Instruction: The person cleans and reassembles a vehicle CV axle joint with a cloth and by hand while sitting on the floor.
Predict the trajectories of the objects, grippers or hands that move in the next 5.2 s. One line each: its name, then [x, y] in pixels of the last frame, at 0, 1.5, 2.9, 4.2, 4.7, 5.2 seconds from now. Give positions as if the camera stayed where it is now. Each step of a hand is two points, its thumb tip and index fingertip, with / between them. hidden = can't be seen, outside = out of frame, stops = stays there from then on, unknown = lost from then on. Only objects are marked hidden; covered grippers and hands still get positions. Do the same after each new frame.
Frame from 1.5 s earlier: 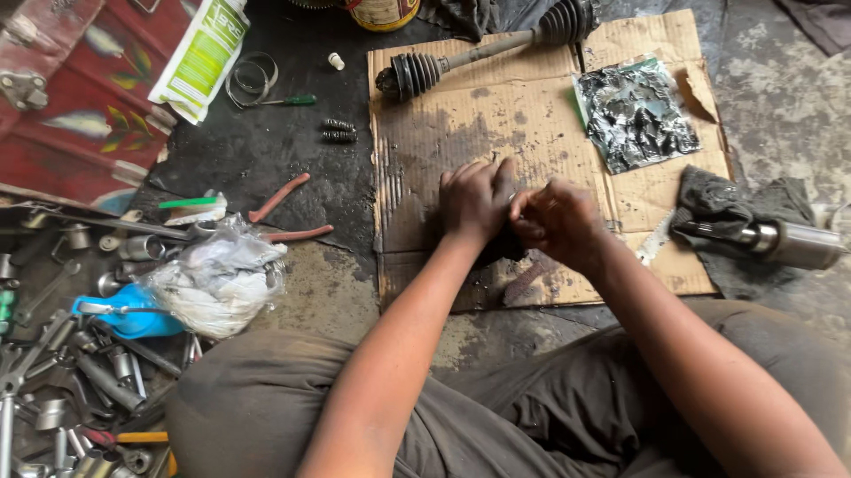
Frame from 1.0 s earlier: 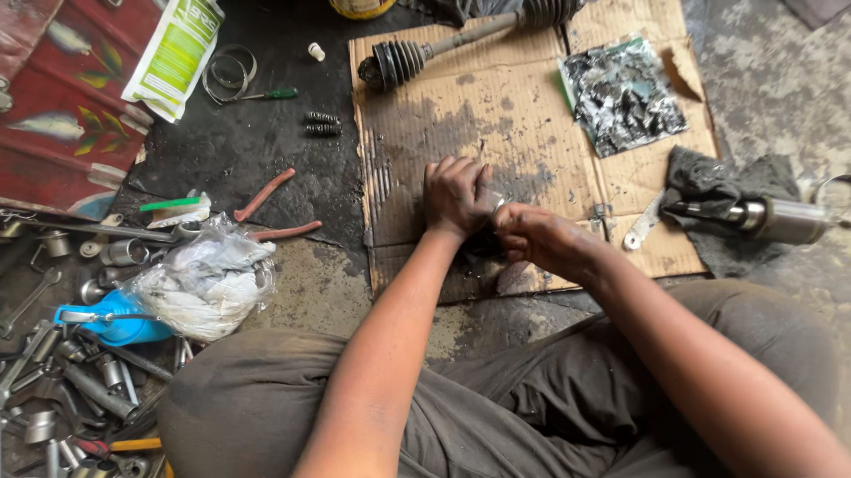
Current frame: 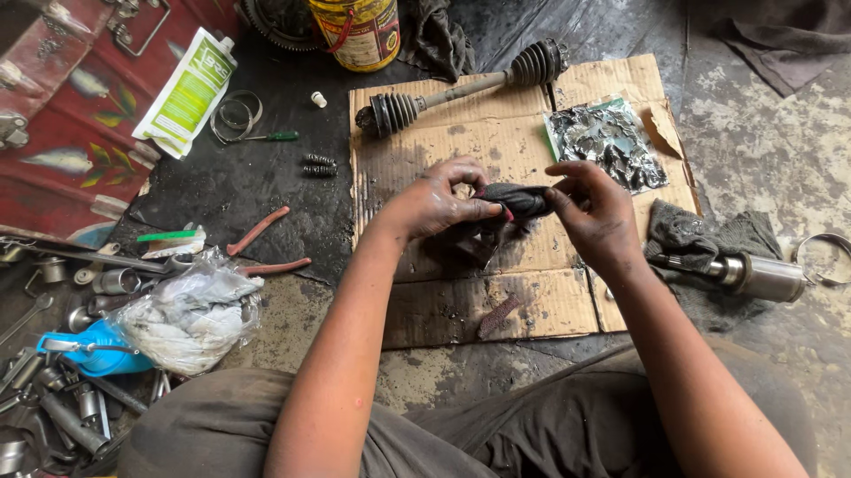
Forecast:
metal CV joint housing: [465, 212] [465, 212] [477, 206] [489, 251] [492, 248] [463, 247]
dark rag with red marks: [503, 212] [535, 189] [535, 201] [516, 282] [529, 292] [526, 255]
left hand: [499, 209]/[487, 197] [533, 173]/[545, 177] [498, 243]/[506, 190] [495, 280]/[500, 236] [513, 297]/[498, 241] [488, 267]/[477, 215]
right hand: [550, 199]/[553, 179] [542, 193]/[538, 162] [542, 209]/[539, 194] [498, 252]/[509, 242] [508, 254]/[512, 244] [523, 226]/[516, 219]

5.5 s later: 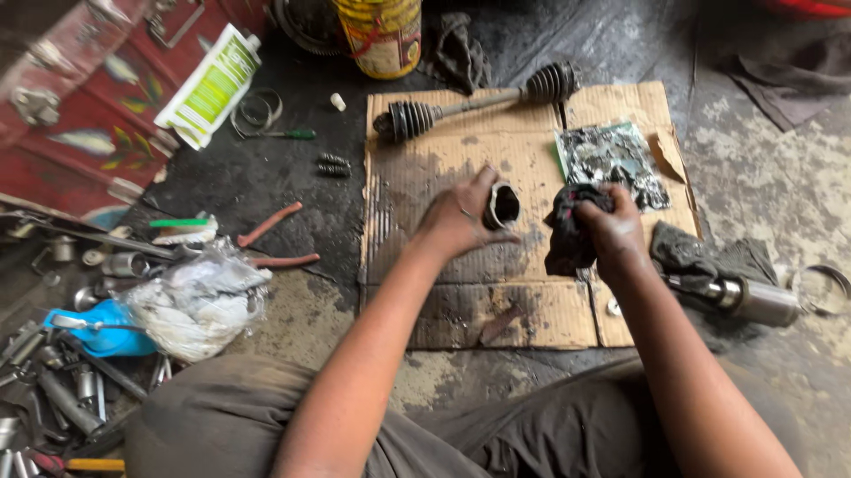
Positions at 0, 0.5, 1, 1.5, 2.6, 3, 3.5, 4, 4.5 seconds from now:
metal CV joint housing: [500, 207] [506, 224] [523, 236] [519, 235] [505, 194] [507, 195] [447, 228] [451, 239] [446, 241]
dark rag with red marks: [572, 228] [556, 232] [546, 254] [535, 253] [536, 234] [526, 234] [526, 228] [489, 206] [476, 217]
left hand: [519, 248]/[494, 180] [521, 257]/[504, 181] [532, 259]/[525, 221] [528, 253]/[522, 217] [536, 228]/[503, 162] [527, 228]/[496, 165] [479, 231]/[488, 193] [494, 243]/[492, 213] [503, 251]/[494, 227]
right hand: [580, 205]/[584, 192] [571, 196]/[559, 188] [531, 234]/[533, 222] [525, 232]/[528, 223] [545, 229]/[554, 195] [521, 271]/[527, 250] [517, 266]/[521, 240] [499, 226]/[490, 218] [468, 249]/[460, 244]

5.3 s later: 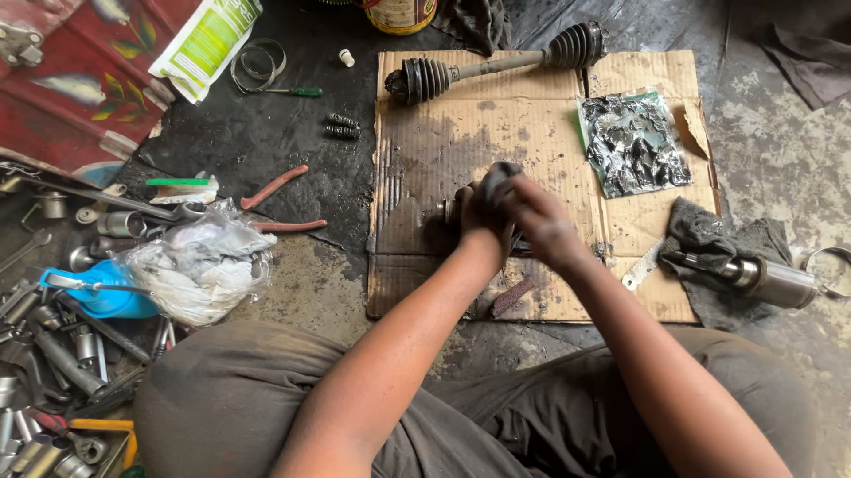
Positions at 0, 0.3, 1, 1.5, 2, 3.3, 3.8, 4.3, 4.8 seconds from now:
metal CV joint housing: [459, 211] [458, 211] [510, 189] [504, 192] [525, 207] [534, 223] [526, 209] [524, 200] [480, 193]
dark rag with red marks: [497, 189] [501, 203] [606, 187] [559, 170] [557, 201] [561, 214] [576, 244] [567, 206] [545, 216]
left hand: [508, 219]/[508, 195] [506, 219]/[504, 192] [510, 221]/[523, 162] [517, 220]/[534, 165] [532, 230]/[553, 190] [527, 247]/[559, 209] [520, 230]/[546, 190] [541, 232]/[551, 183] [498, 230]/[531, 208]
right hand: [518, 196]/[506, 191] [519, 203]/[501, 194] [664, 140]/[648, 145] [530, 200]/[534, 203] [538, 224]/[524, 216] [538, 272]/[543, 271] [589, 248]/[572, 258] [559, 245]/[571, 254] [524, 252]/[529, 256]

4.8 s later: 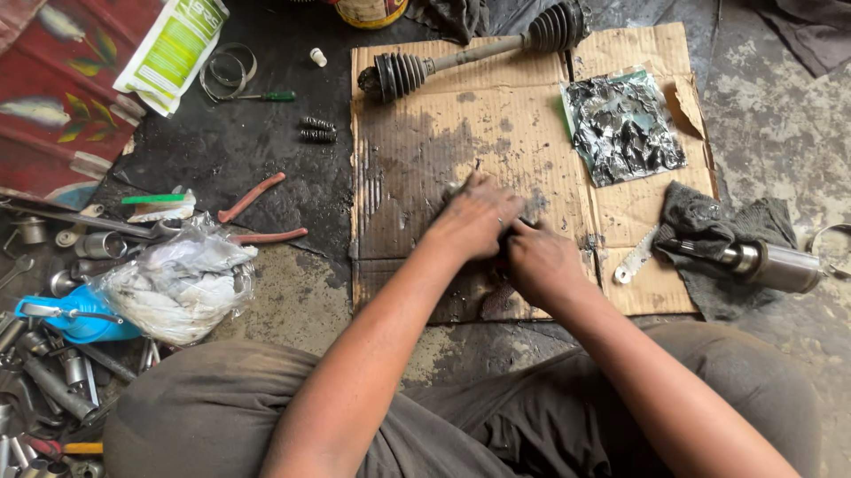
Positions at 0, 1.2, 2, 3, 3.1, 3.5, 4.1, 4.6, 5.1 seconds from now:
metal CV joint housing: [465, 197] [503, 206] [499, 192] [505, 211] [505, 212] [510, 221] [515, 217] [503, 204] [495, 194]
dark rag with red marks: [516, 231] [498, 261] [541, 240] [554, 217] stops
left hand: [486, 234]/[519, 209] [495, 225]/[515, 187] [497, 228]/[518, 173] [493, 236]/[521, 194] [491, 233]/[522, 199] [501, 237]/[527, 207] [501, 232]/[528, 198] [487, 235]/[512, 182] [482, 228]/[503, 174]
right hand: [514, 256]/[520, 260] [555, 210]/[552, 221] [579, 218]/[570, 221] [538, 249]/[518, 219] [525, 262]/[506, 226] [512, 258]/[512, 233] [525, 257]/[506, 227] [542, 242]/[525, 189] [616, 189]/[612, 177]

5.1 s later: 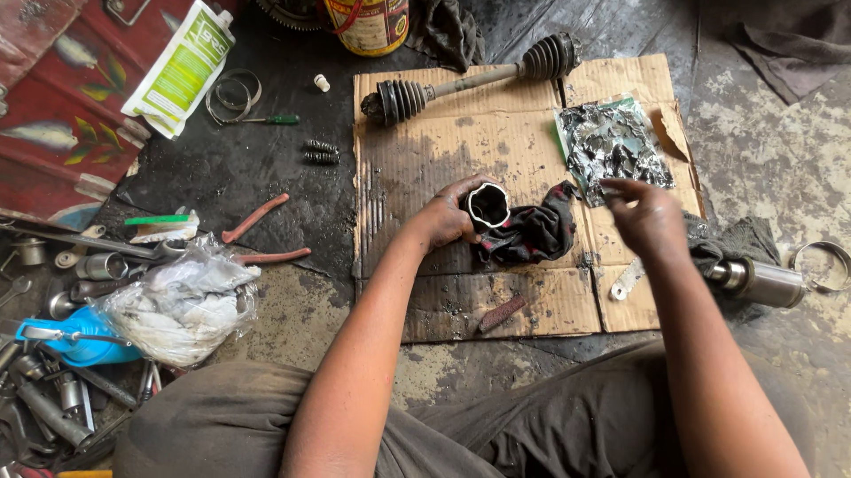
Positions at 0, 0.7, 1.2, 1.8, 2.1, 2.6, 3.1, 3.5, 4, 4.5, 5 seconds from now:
metal CV joint housing: [487, 206] [488, 208] [490, 206] [488, 209] [488, 210] [494, 226] [490, 221] [493, 219] [485, 217] [511, 236] [505, 231]
dark rag with red marks: [535, 231] [535, 231] [535, 231] [516, 243] [523, 255] [547, 271] [553, 256] [564, 231] [502, 215] [530, 234] [530, 239]
left hand: [475, 240]/[495, 186] [478, 241]/[488, 180] [479, 240]/[489, 180] [478, 240]/[490, 184] [476, 241]/[496, 191] [482, 247]/[510, 204] [483, 242]/[505, 199] [487, 239]/[502, 197] [483, 245]/[507, 202] [495, 249]/[528, 226] [491, 248]/[517, 215]
right hand: [604, 201]/[599, 189] [594, 185]/[587, 182] [592, 188]/[580, 190] [517, 241]/[523, 226] [539, 260]/[519, 232] [583, 271]/[548, 242] [559, 285]/[529, 259] [592, 223]/[589, 208] [512, 250]/[515, 241] [499, 305]/[506, 300] [491, 286]/[495, 279]

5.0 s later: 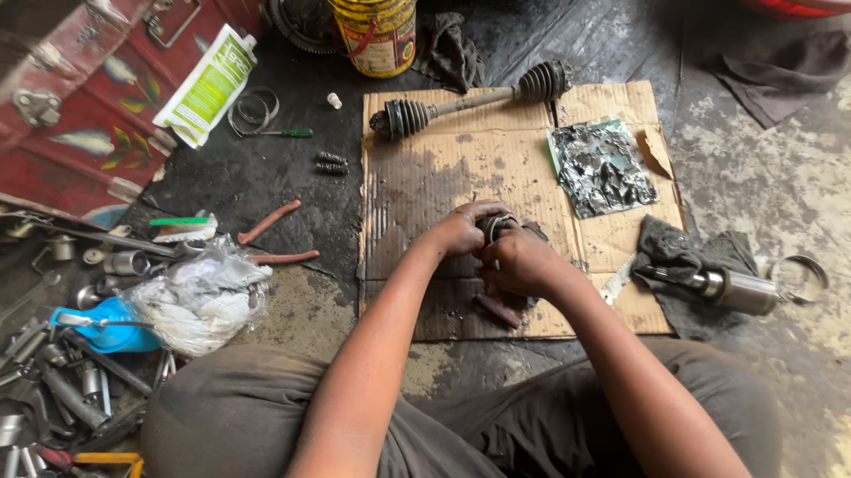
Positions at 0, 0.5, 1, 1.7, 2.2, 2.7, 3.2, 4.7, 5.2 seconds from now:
dark rag with red marks: [519, 234] [518, 226] [524, 230] [524, 235] [590, 227] [505, 230] [532, 250] [516, 278] [525, 273]
right hand: [483, 276]/[487, 271] [492, 276]/[490, 277] [478, 276]/[472, 268] [475, 278]/[479, 269] [593, 200]/[595, 164] [515, 263]/[512, 271] [503, 283]/[503, 289] [505, 258]/[502, 263] [520, 249]/[523, 256]

